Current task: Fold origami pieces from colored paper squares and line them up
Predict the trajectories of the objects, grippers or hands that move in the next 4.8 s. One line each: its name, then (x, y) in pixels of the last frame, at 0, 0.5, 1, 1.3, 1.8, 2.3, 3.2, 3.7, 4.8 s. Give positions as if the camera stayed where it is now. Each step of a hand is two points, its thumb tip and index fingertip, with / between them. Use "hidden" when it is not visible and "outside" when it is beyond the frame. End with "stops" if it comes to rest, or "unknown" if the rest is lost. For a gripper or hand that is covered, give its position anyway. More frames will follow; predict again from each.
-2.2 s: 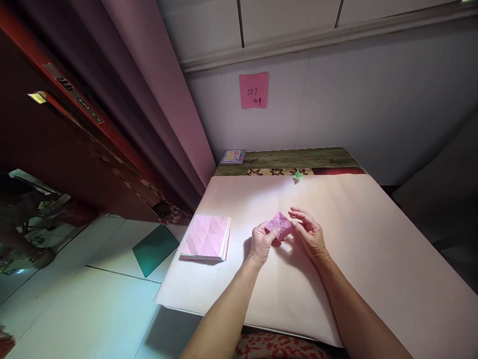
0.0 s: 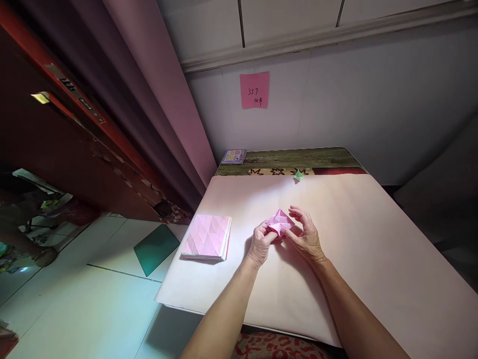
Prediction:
left hand: (282, 232)/(282, 223) (279, 226)/(283, 224) (277, 226)/(282, 223) (281, 229)/(281, 222) (281, 230)/(277, 218) (277, 226)/(278, 226) (286, 234)/(288, 234) (283, 231)/(284, 230) (277, 226)/(275, 221)
right hand: (284, 229)/(289, 212) (282, 230)/(282, 219) (288, 233)/(276, 228) (284, 230)/(279, 222) (283, 230)/(280, 223) (284, 228)/(282, 228) (284, 228)/(284, 231) (292, 221)/(286, 221) (286, 226)/(288, 223)

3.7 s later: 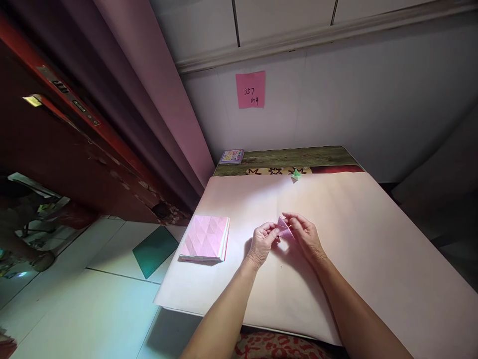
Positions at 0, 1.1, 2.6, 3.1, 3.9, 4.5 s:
left hand: (281, 230)/(282, 230) (275, 226)/(273, 221) (274, 227)/(277, 221) (264, 222)/(260, 209) (279, 228)/(278, 221) (277, 227)/(273, 219)
right hand: (290, 220)/(285, 221) (284, 225)/(286, 222) (283, 225)/(282, 223) (279, 230)/(280, 230) (283, 227)/(281, 223) (284, 223)/(284, 225)

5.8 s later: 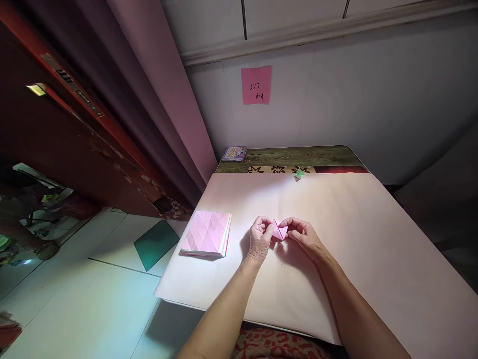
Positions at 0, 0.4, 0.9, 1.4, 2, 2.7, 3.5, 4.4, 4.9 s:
pink origami piece: (279, 230) (280, 230) (282, 226) (281, 227) (278, 225) (277, 225) (279, 224) (276, 206) (275, 203)
left hand: (276, 223)/(272, 225) (277, 224)/(273, 222) (286, 233)/(279, 225) (278, 223)/(277, 225) (280, 228)/(275, 220) (279, 225)/(279, 223) (283, 225)/(284, 229) (280, 201)/(283, 211) (279, 199)/(284, 209)
right hand: (287, 234)/(282, 228) (283, 231)/(283, 227) (285, 227)/(285, 225) (284, 224)/(283, 225) (282, 232)/(279, 221) (283, 226)/(282, 223) (285, 224)/(283, 228) (284, 210)/(281, 202) (286, 208)/(284, 201)

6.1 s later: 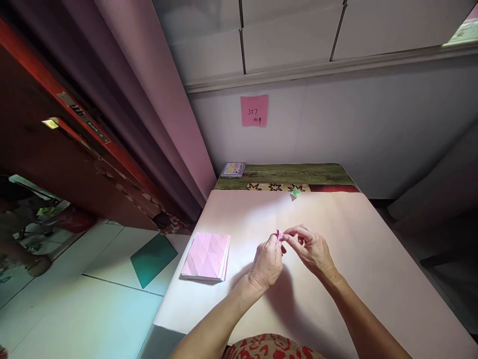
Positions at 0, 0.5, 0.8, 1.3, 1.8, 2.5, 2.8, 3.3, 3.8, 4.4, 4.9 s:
pink origami piece: (280, 236) (284, 237) (286, 235) (289, 237) (289, 240) (288, 246) (285, 249) (282, 238) (283, 246) (286, 244) (286, 241)
left hand: (283, 243)/(286, 248) (289, 243)/(290, 239) (280, 234)/(287, 234) (286, 237)/(287, 236) (292, 244)/(287, 242) (289, 243)/(282, 243) (290, 245)/(286, 233) (281, 232)/(277, 235) (285, 236)/(274, 235) (289, 247)/(286, 243) (287, 240)/(282, 231)
right hand: (284, 236)/(286, 241) (290, 236)/(293, 246) (291, 235)/(295, 244) (291, 236)/(293, 245) (292, 238)/(295, 248) (293, 242)/(294, 247) (288, 245)/(288, 248) (287, 243)/(287, 242) (288, 249)/(285, 245) (292, 248)/(291, 247) (288, 242)/(291, 240)

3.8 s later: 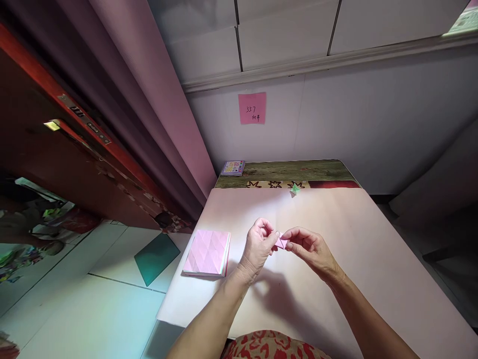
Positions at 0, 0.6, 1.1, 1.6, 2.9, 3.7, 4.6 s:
pink origami piece: (281, 241) (283, 239) (283, 236) (283, 242) (286, 237) (283, 240) (291, 249)
left hand: (283, 231)/(272, 231) (286, 242)/(283, 238) (284, 235)/(279, 227) (279, 239)/(285, 236) (281, 240)/(287, 241) (274, 245)/(279, 243) (287, 243)/(287, 247)
right hand: (285, 243)/(283, 240) (289, 243)/(288, 242) (285, 237)/(289, 235) (288, 238)/(286, 240) (292, 238)/(287, 238) (298, 248)/(288, 238) (298, 245)/(297, 250)

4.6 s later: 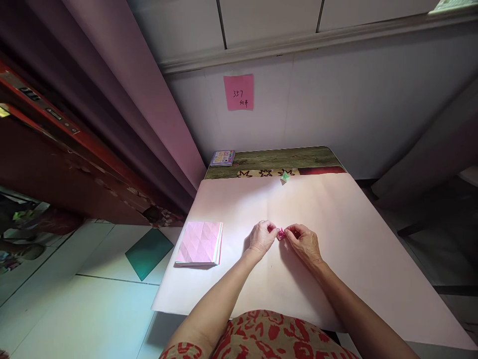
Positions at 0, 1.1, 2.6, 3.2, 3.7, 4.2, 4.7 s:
pink origami piece: (281, 234) (281, 233) (281, 233) (280, 232) (298, 180) (293, 176) (293, 175)
left hand: (278, 229)/(277, 232) (279, 233)/(276, 233) (273, 222)/(271, 228) (263, 226)/(265, 226) stops
right hand: (287, 230)/(287, 234) (285, 231)/(286, 234) (290, 227)/(289, 228) (281, 229)/(284, 236) (301, 181)/(303, 183) (297, 174)/(300, 177) (294, 174)/(298, 177)

